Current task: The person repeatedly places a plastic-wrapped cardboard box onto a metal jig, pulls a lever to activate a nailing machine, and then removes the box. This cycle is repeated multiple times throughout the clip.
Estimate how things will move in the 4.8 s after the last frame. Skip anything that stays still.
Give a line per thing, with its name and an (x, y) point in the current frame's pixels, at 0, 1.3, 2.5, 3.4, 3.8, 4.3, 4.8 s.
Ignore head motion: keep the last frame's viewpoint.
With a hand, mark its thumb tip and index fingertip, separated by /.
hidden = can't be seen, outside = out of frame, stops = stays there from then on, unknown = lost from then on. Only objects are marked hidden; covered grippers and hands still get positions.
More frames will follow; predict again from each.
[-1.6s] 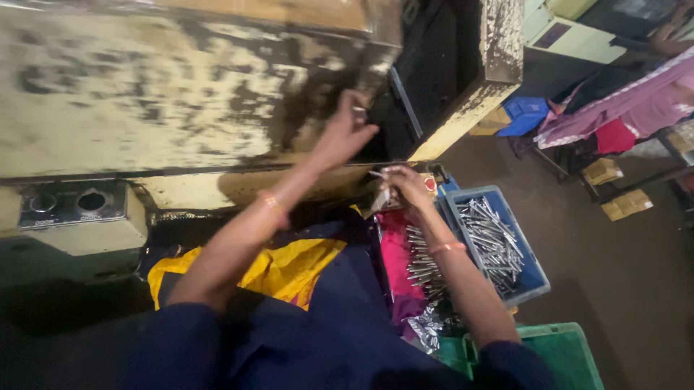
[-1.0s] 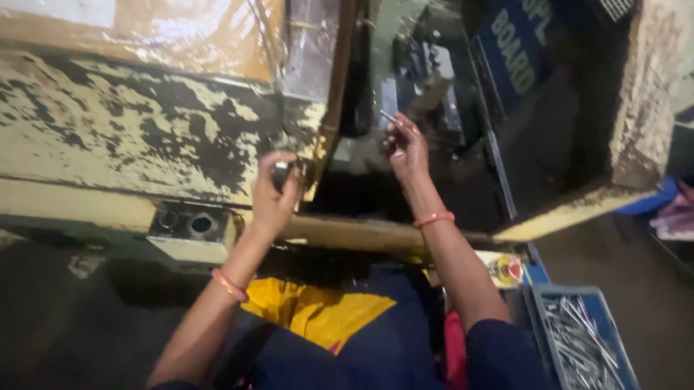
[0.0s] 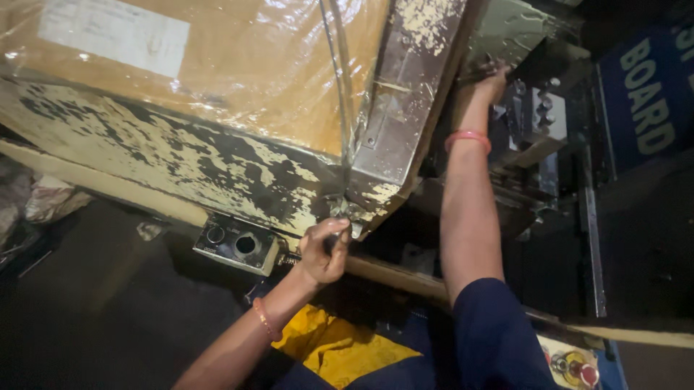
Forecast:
sliding machine door with plastic-wrapped cardboard cover: (173, 114) (194, 101) (216, 131) (216, 131) (216, 131) (216, 131) (259, 184)
left hand: (339, 236)/(340, 223) (332, 233)/(324, 225) (215, 230)/(208, 232) (208, 231)/(211, 241) (213, 237)/(200, 235) (308, 258)/(307, 224) (303, 234)/(263, 192)
right hand: (510, 56)/(495, 46) (501, 47)/(474, 57) (492, 60)/(479, 62) (460, 53)/(447, 54) (465, 49)/(454, 59) (432, 145)/(441, 146) outside

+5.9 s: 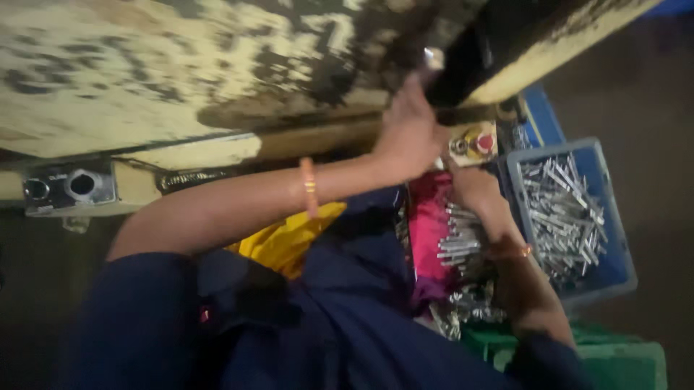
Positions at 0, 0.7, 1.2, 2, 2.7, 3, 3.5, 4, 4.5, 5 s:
sliding machine door with plastic-wrapped cardboard cover: (217, 43) outside outside stops
left hand: (442, 128)/(406, 75) (427, 61)/outside outside outside outside outside outside outside outside outside
right hand: (443, 194)/(442, 147) (505, 22)/outside outside outside outside outside outside outside outside outside

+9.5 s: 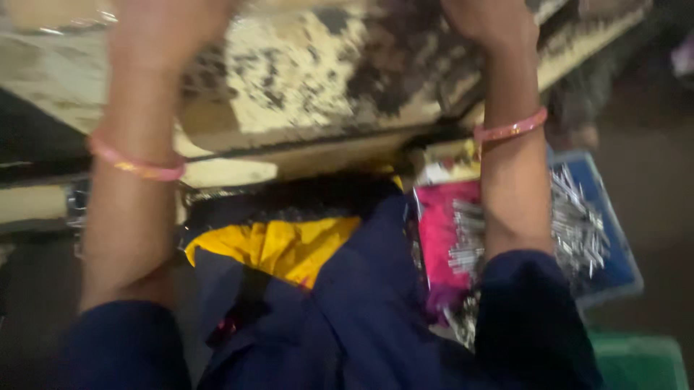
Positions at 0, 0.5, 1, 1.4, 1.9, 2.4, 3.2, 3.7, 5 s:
sliding machine door with plastic-wrapped cardboard cover: (293, 54) (293, 54) (289, 133) (299, 128) (233, 105) outside outside outside outside
thin metal pin: hidden hidden hidden hidden (477, 202) (346, 114) outside outside hidden

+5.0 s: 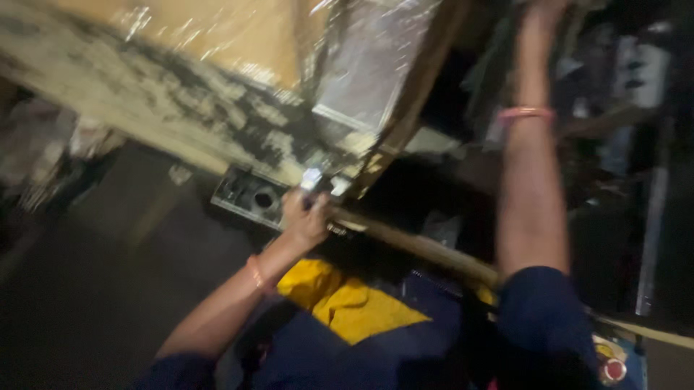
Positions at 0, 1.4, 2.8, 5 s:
sliding machine door with plastic-wrapped cardboard cover: (184, 70) (160, 77) (233, 101) (490, 152)
black rotary switch knob: (234, 186) (223, 197) (219, 160) (219, 160)
left hand: (327, 193)/(323, 191) (224, 181)/(226, 196) (292, 178)/(258, 135) unknown
right hand: (559, 13)/(539, 16) outside/(518, 17) outside outside

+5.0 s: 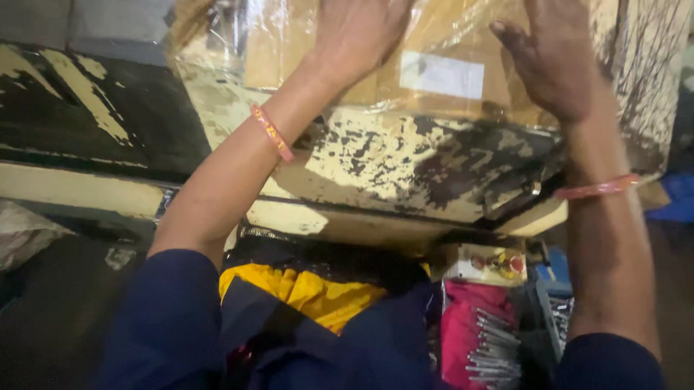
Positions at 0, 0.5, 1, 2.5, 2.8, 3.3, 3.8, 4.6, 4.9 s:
right hand: (492, 36)/outside (473, 23)/outside stops

